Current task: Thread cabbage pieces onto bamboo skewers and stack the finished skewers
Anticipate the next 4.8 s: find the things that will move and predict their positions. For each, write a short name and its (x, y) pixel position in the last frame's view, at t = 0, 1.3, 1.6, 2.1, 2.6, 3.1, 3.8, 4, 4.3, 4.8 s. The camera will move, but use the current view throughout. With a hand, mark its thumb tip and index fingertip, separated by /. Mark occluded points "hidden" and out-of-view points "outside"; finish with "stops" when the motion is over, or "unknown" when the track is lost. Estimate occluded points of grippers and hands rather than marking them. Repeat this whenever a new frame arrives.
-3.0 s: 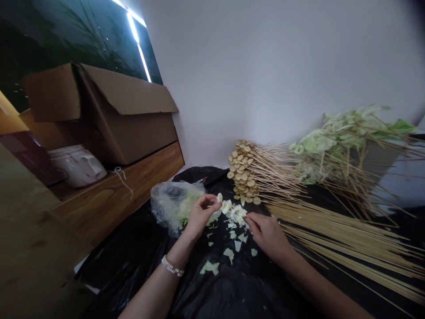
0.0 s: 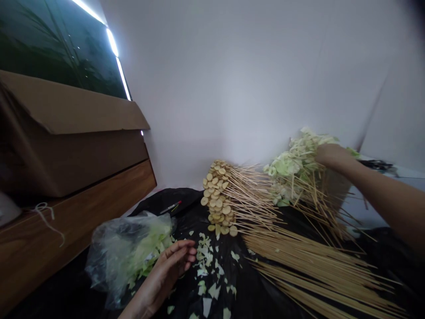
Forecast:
pale cabbage chunk: hidden hidden hidden hidden hidden (204, 254) (213, 252) (219, 254) (218, 255) (228, 261)
handful of green cabbage leaves: hidden hidden hidden (134, 253) (129, 286) (162, 289) stops
left hand: (189, 248)/(193, 244) (163, 247)/(161, 257) (144, 250)/(151, 231) (132, 256)/(142, 224) (132, 256)/(143, 225) (160, 243)/(165, 238) (210, 254)/(211, 250) (216, 253)/(219, 247) (210, 248)/(217, 244) (222, 266)/(222, 259)

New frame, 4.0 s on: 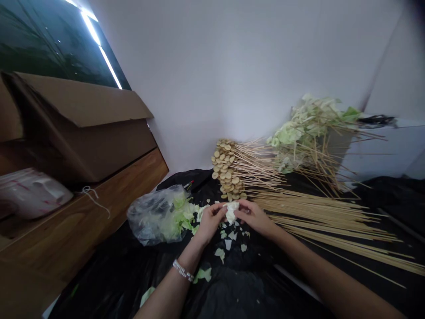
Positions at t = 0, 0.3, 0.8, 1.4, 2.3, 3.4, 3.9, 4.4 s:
pale cabbage chunk: (232, 211) (231, 211) (239, 214) (241, 217) (241, 217) (239, 218) (239, 216) (238, 215)
left hand: (230, 208)/(231, 206) (224, 205)/(229, 204) (236, 215)/(235, 213) (239, 219)/(240, 215) (236, 221)/(237, 210) (237, 222)/(234, 212) (238, 220)/(234, 212) (241, 225)/(233, 209)
right hand: (233, 214)/(229, 208) (234, 212)/(231, 207) (241, 220)/(242, 211) (240, 225)/(237, 209) (241, 224)/(235, 205) (239, 228)/(234, 208) (238, 227)/(237, 207) (240, 225)/(239, 206)

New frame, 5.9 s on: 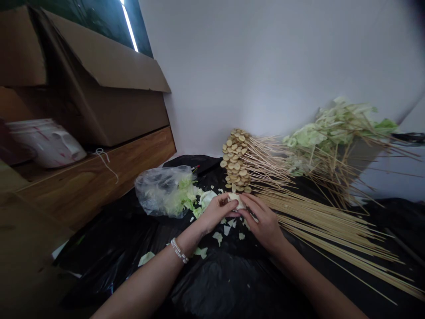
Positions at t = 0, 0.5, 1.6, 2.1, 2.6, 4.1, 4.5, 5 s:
left hand: (238, 202)/(240, 200) (238, 205)/(241, 197) (237, 201)/(235, 204) (234, 198)/(233, 204) (235, 199)/(231, 201) (239, 203)/(234, 201) (233, 195)/(230, 200) (236, 198)/(233, 205)
right hand: (244, 210)/(239, 196) (244, 207)/(240, 198) (247, 202)/(244, 207) (257, 197)/(252, 200) (280, 211)/(278, 216) (252, 212)/(243, 204) (248, 210)/(241, 205) (246, 210)/(241, 212)

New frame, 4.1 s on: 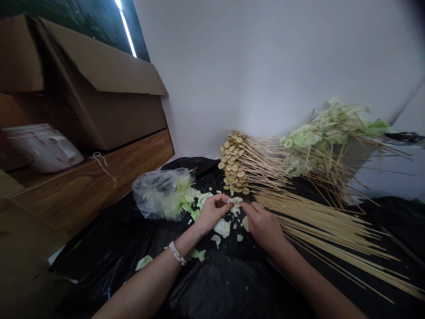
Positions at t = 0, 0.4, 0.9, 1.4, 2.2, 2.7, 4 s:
bamboo skewer: (256, 217) (255, 217) (256, 218) (244, 207) (261, 205) (260, 205) (249, 210)
pale cabbage chunk: (235, 204) (232, 202) (234, 203) (224, 195) (241, 188) (241, 189) (232, 200)
white cabbage leaf piece: (222, 228) (222, 228) (222, 228) (222, 228) (222, 228) (224, 197) (222, 197)
left hand: (236, 205)/(231, 203) (231, 197)/(228, 202) (233, 200)/(231, 207) (223, 192)/(219, 199) (230, 222)/(230, 213) (224, 198)/(226, 192) (223, 198)/(221, 194)
right hand: (250, 213)/(240, 205) (246, 211)/(239, 206) (244, 211)/(239, 213) (247, 209)/(244, 212) (255, 201)/(252, 203) (255, 201)/(251, 202) (246, 209)/(242, 211)

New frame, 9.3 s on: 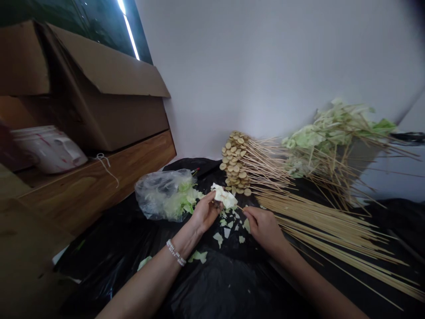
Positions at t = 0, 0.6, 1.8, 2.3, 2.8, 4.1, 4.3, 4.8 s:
bamboo skewer: (247, 213) (249, 217) (243, 211) (240, 204) (245, 206) (371, 131) (395, 117) (395, 117)
pale cabbage chunk: (230, 200) (233, 204) (225, 198) (215, 189) (215, 189) hidden hidden hidden
white cabbage leaf piece: (218, 192) (223, 195) (212, 187) (202, 182) (203, 182) hidden hidden hidden
left hand: (218, 192)/(221, 190) (222, 191)/(226, 192) (219, 189)/(221, 188) (209, 185)/(212, 184) (208, 183)/(210, 183) (222, 193)/(225, 191) (225, 194)/(227, 193) (248, 224)/(246, 221)
right hand: (247, 212)/(242, 218) (245, 212)/(240, 217) (244, 212)/(240, 218) (248, 209)/(243, 211) (279, 225)/(275, 229) unknown

